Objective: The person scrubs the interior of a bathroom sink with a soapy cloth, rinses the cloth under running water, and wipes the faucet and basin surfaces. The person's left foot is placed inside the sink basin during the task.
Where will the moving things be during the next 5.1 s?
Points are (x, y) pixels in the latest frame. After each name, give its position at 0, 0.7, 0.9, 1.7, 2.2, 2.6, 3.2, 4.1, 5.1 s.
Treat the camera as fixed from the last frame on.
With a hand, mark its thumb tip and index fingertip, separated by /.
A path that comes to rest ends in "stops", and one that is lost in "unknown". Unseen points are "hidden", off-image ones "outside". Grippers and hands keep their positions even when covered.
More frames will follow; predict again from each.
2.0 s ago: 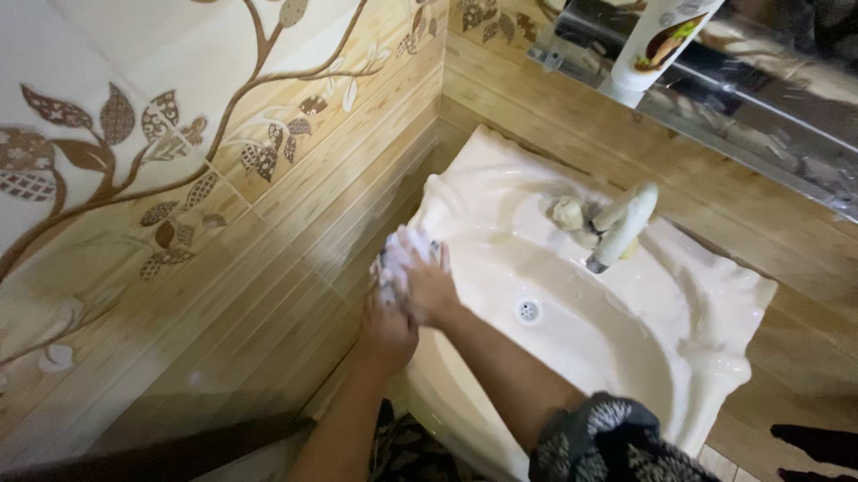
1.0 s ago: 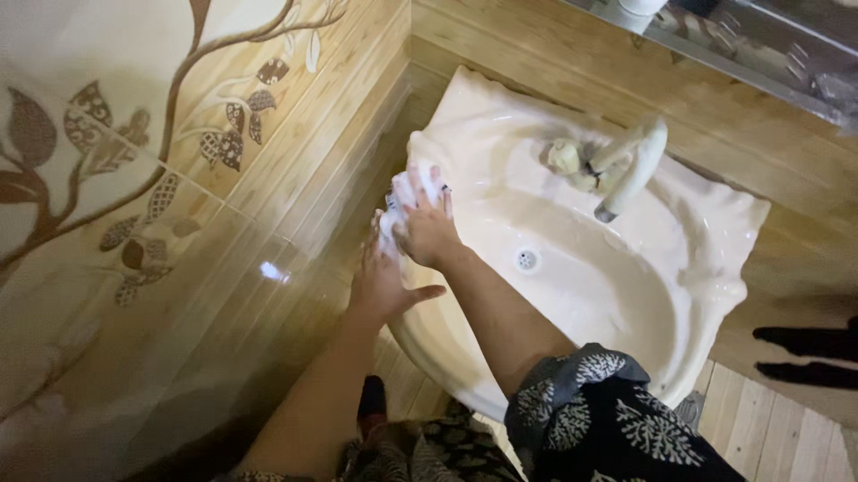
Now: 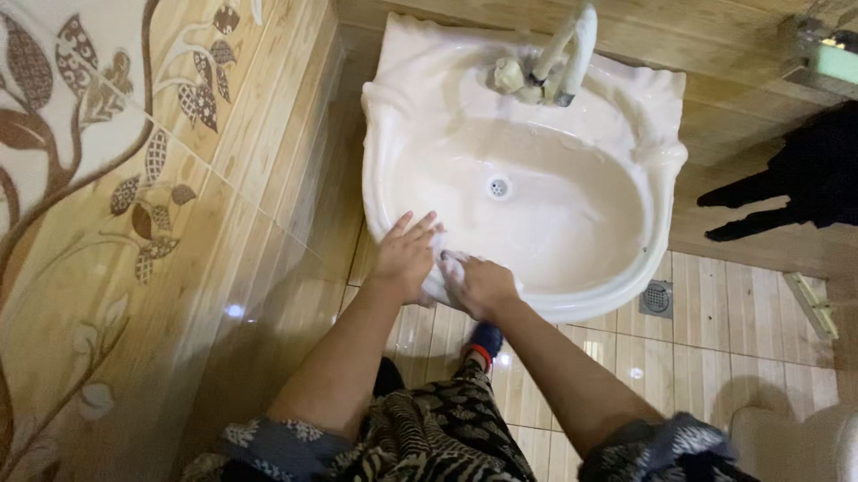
soapy black and white cloth: (445, 273) (571, 289) (580, 281) (602, 298) (520, 311) (596, 312) (577, 318) (621, 300) (621, 300)
left hand: (428, 303)/(416, 254) (455, 313)/(465, 290) (464, 323)/(466, 299) (461, 332)/(432, 287) (461, 321)/(444, 272) (460, 328)/(459, 247) (459, 329)/(470, 240) (519, 309)/(534, 225) (511, 310)/(512, 259)
right hand: (443, 268)/(451, 257) (545, 293)/(556, 270) (551, 285)/(567, 268) (567, 305)/(570, 283) (465, 297)/(482, 290) (541, 293)/(543, 282) (513, 287)/(544, 266) (472, 254)/(474, 243) (532, 203)/(518, 236)

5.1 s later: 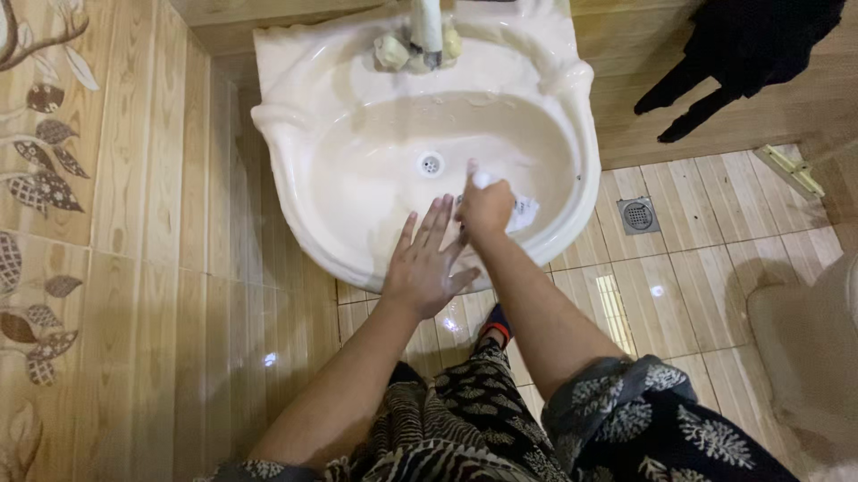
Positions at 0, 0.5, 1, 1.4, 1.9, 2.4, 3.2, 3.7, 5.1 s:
soapy black and white cloth: (508, 212) (508, 212) (508, 212) (467, 197) (424, 230) (526, 202) (513, 232) (555, 210) outside
left hand: (475, 271)/(462, 223) (477, 271)/(485, 206) (437, 248)/(411, 204) (424, 248)/(398, 208) (414, 234)/(404, 204) (415, 236)/(404, 207) (429, 240)/(405, 209) (450, 246)/(427, 213) (605, 192)/(558, 156)
right hand: (467, 164)/(466, 200) (429, 238)/(436, 225) (462, 233)/(436, 219) (471, 219)/(462, 194) (425, 250)/(436, 251) (515, 230)/(522, 228) (513, 256)/(508, 242) (537, 231)/(591, 213) (564, 135)/(596, 89)

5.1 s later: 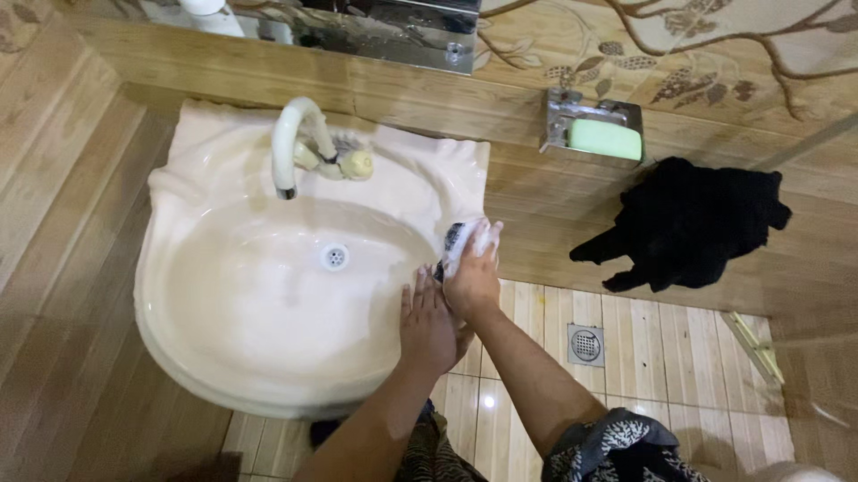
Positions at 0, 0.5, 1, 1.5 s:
soapy black and white cloth: (464, 245) (463, 239) (467, 237) (466, 203)
left hand: (472, 325)/(437, 277) (470, 321)/(437, 251) (452, 300)/(429, 220) (476, 274)/(428, 211)
right hand: (443, 259)/(484, 222) (441, 251)/(461, 207) (454, 257)/(446, 226) (451, 223)/(437, 197)

